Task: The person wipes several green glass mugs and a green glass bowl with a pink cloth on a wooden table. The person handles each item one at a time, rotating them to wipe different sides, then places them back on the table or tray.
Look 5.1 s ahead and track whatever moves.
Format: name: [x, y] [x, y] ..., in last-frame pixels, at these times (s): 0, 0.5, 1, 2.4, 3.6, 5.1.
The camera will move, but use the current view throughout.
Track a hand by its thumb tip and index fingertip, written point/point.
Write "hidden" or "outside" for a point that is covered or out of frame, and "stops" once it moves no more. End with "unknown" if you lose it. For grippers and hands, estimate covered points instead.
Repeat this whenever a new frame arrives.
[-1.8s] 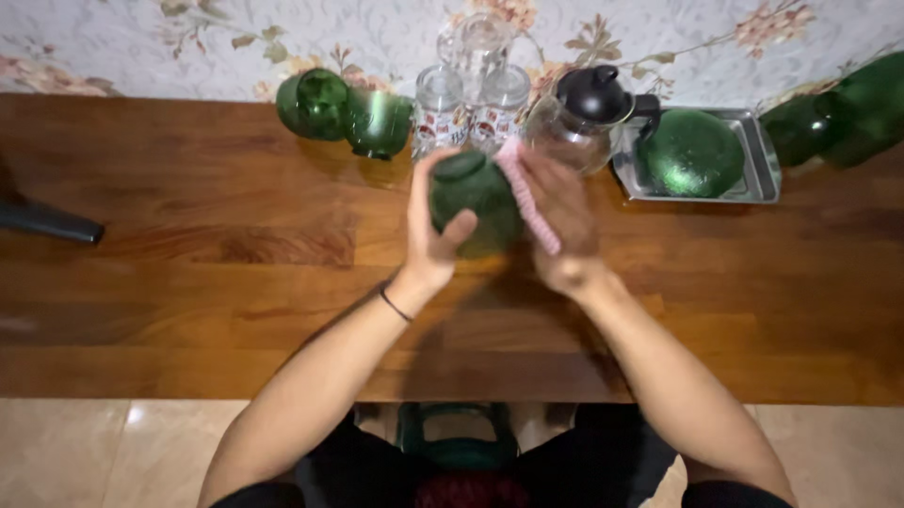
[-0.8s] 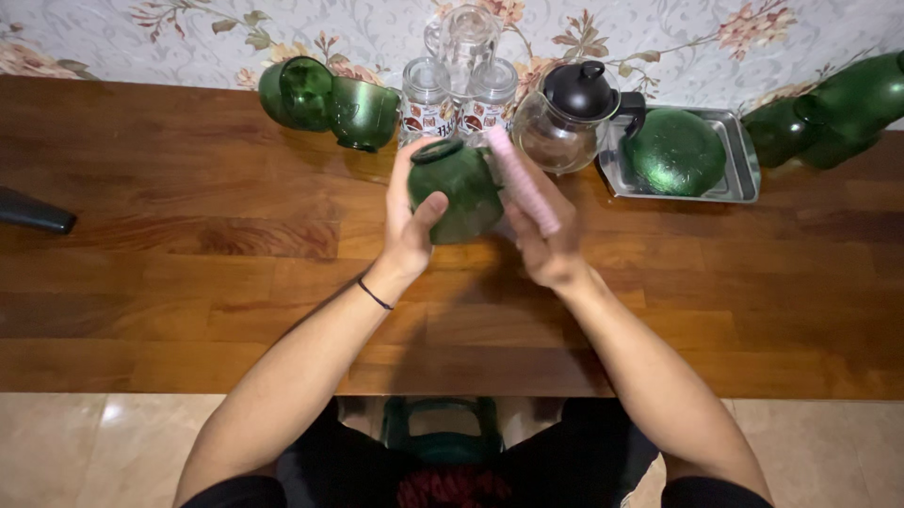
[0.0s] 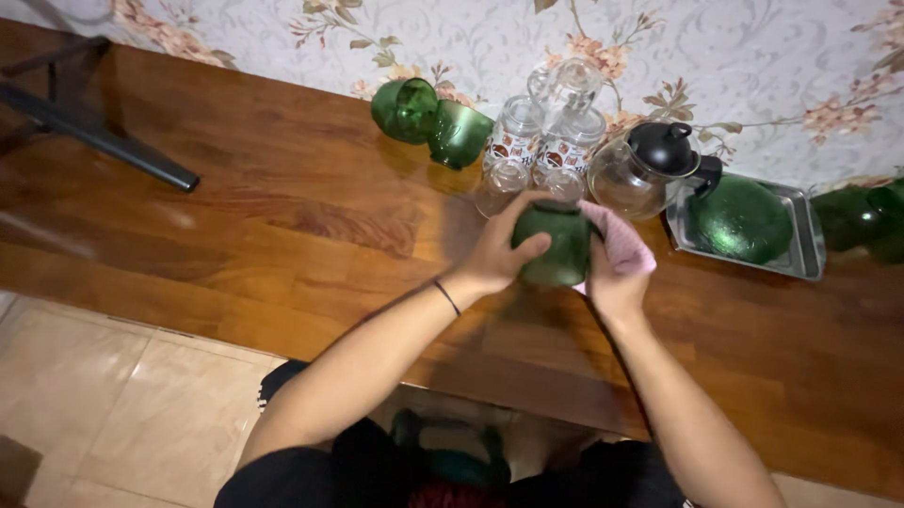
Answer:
green glass mug: [552, 243] [549, 244] [493, 169] [624, 216] [562, 248] [448, 129]
green glass mug: [459, 135] [459, 135] [459, 135] [442, 128] [397, 126] [397, 126]
pink cloth: [619, 243] [613, 240] [579, 251] [482, 288] stops
left hand: [552, 241]/[554, 201] [555, 276]/[550, 191] [465, 175]/[468, 134] [458, 143]/[421, 89] [495, 222]/[481, 159] [464, 162]/[415, 91]
right hand: [589, 236]/[584, 207] [592, 238]/[586, 210] [546, 282]/[573, 213] [666, 227]/[627, 191] [592, 255]/[559, 223] [524, 149]/[536, 96]

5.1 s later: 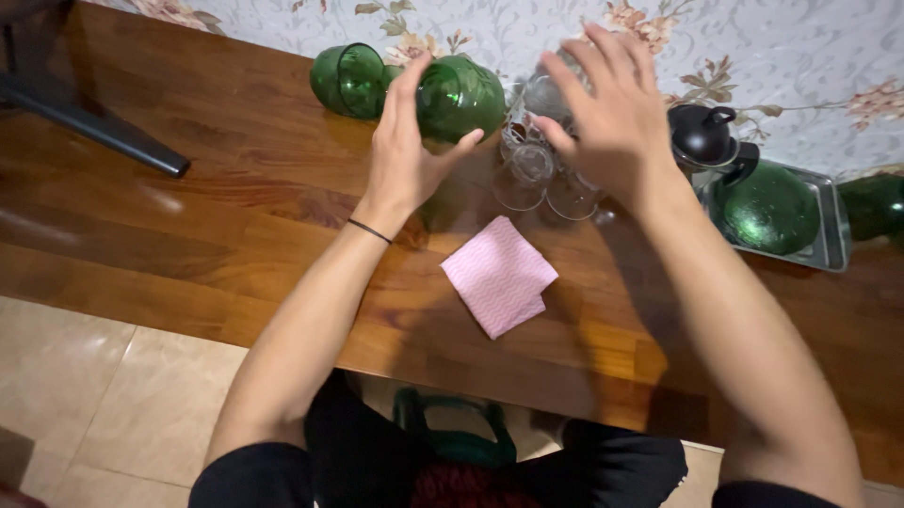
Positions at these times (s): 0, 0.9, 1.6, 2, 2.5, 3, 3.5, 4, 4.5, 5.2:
green glass mug: [459, 99] [486, 100] [482, 101] [483, 101] [483, 106] [467, 105] stops
green glass mug: [347, 80] [347, 80] [347, 80] [347, 80] [347, 80] [347, 80] [347, 80] [328, 67] [291, 46] [567, 187]
pink cloth: [499, 275] [499, 275] [499, 275] [499, 275] [499, 275] [499, 275] [499, 275] [499, 275] [499, 275] [626, 207]
left hand: [475, 136]/[424, 55] [486, 139]/[483, 64] [479, 138]/[473, 67] [480, 135]/[473, 67] [479, 136]/[468, 68] [440, 94]/[406, 21] [430, 119]/[374, 57] [350, 77]/[283, 32] [269, 43]/[241, 36] [533, 160]/[560, 144]
right hand: [541, 122]/[556, 63] [563, 245]/[564, 233] [542, 263]/[540, 249] [541, 264]/[540, 252] [544, 268]/[544, 256] [546, 269]/[546, 255] [523, 304]/[514, 264] [506, 303]/[499, 271] [512, 329]/[479, 274] [597, 236]/[621, 181]

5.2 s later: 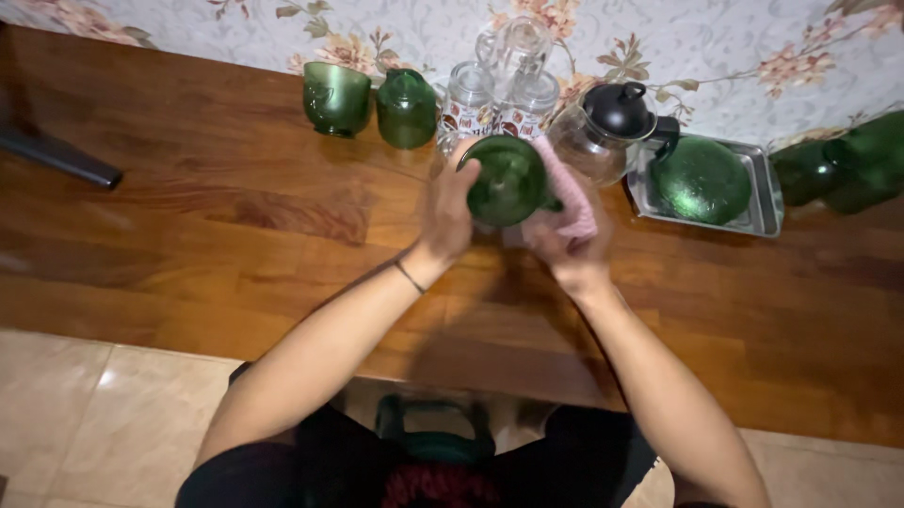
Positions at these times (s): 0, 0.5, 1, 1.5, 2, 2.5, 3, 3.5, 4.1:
green glass mug: [504, 179] [576, 193] [596, 186] [578, 192] [571, 196] [557, 186] [492, 171] [496, 176] [492, 169]
green glass mug: [336, 99] [336, 99] [327, 116] [405, 184] [397, 175] stops
pink cloth: [565, 195] [637, 176] [659, 175] [643, 180] [636, 185] [624, 187] [536, 203] [544, 210] [540, 201]
left hand: [473, 156]/[500, 140] [364, 67]/[262, 15] [339, 114]/[297, 75] [420, 188]/[383, 139] [410, 176]/[369, 126] [571, 228]/[539, 140] [492, 191]/[468, 156] [518, 206]/[475, 151] [513, 191]/[466, 125]
right hand: [543, 225]/[560, 172] [615, 179]/[611, 161] [642, 178]/[625, 157] [630, 176]/[616, 161] [622, 181]/[604, 166] [616, 182]/[600, 166] [529, 225]/[536, 173] [517, 225]/[562, 170] [520, 218]/[546, 152]

